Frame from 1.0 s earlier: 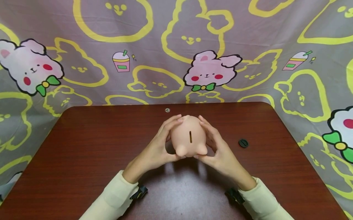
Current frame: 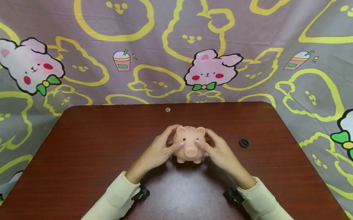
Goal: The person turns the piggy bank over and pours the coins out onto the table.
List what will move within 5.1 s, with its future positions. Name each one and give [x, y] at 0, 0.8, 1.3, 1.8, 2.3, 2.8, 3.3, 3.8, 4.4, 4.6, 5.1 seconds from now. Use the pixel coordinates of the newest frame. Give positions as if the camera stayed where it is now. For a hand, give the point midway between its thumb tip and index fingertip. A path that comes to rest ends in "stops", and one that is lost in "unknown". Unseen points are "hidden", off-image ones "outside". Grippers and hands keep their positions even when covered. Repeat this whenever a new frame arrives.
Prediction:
pink piggy bank: [190, 144] [190, 144] [190, 139] [190, 138] [189, 138] [188, 138] [189, 139] [192, 137] stops
left hand: [184, 135] [184, 142] [183, 139] [182, 141] [183, 137] [187, 133] [190, 134] [186, 134] stops
right hand: [195, 136] [194, 140] [196, 139] [192, 143] [195, 137] [197, 136] [198, 138] [197, 135] [193, 136] [193, 136] [197, 133]

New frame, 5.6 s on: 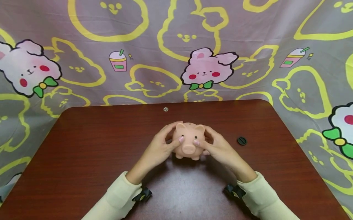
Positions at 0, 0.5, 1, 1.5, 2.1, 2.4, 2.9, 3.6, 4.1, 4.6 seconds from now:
pink piggy bank: [189, 141] [189, 141] [189, 134] [188, 135] [189, 138] [189, 139] [188, 136] [189, 134] [186, 133] [184, 138]
left hand: [184, 130] [185, 133] [184, 139] [183, 138] [182, 130] stops

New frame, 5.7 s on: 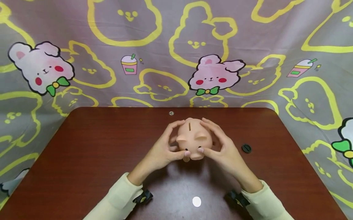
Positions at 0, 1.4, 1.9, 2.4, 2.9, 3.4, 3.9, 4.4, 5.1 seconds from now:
left hand: [188, 138] [186, 132] [187, 133] [185, 138] [185, 136] [186, 131] [186, 134] [186, 144] [185, 142]
right hand: [199, 136] [198, 134] [198, 136] [195, 138] [199, 136] [198, 134] [197, 137] [196, 144] [195, 142]

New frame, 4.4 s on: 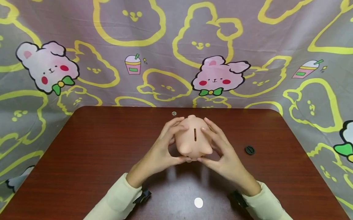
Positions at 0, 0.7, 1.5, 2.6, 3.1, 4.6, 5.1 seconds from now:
pink piggy bank: [193, 138] [194, 140] [192, 140] [194, 139] [194, 143] [193, 143] [193, 149]
left hand: [188, 144] [188, 142] [188, 137] [188, 133] [187, 134] [189, 138] [189, 139]
right hand: [199, 144] [198, 142] [199, 138] [203, 133] [200, 136] [199, 138] [198, 140]

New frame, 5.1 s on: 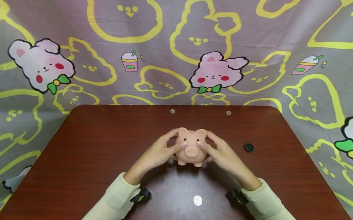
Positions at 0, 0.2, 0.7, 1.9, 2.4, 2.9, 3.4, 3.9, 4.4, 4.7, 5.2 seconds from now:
pink piggy bank: [191, 147] [191, 144] [192, 141] [191, 139] [194, 138] [193, 142] [192, 146] [188, 144] [181, 145] [173, 143] [157, 141]
left hand: [187, 137] [187, 136] [193, 141] [188, 147] [189, 147] [189, 137] [187, 138] [184, 143] [176, 146] [168, 144] [154, 141]
right hand: [197, 137] [197, 137] [198, 140] [195, 144] [197, 144] [199, 137] [196, 138] [194, 141] [186, 145] [177, 143] [162, 139]

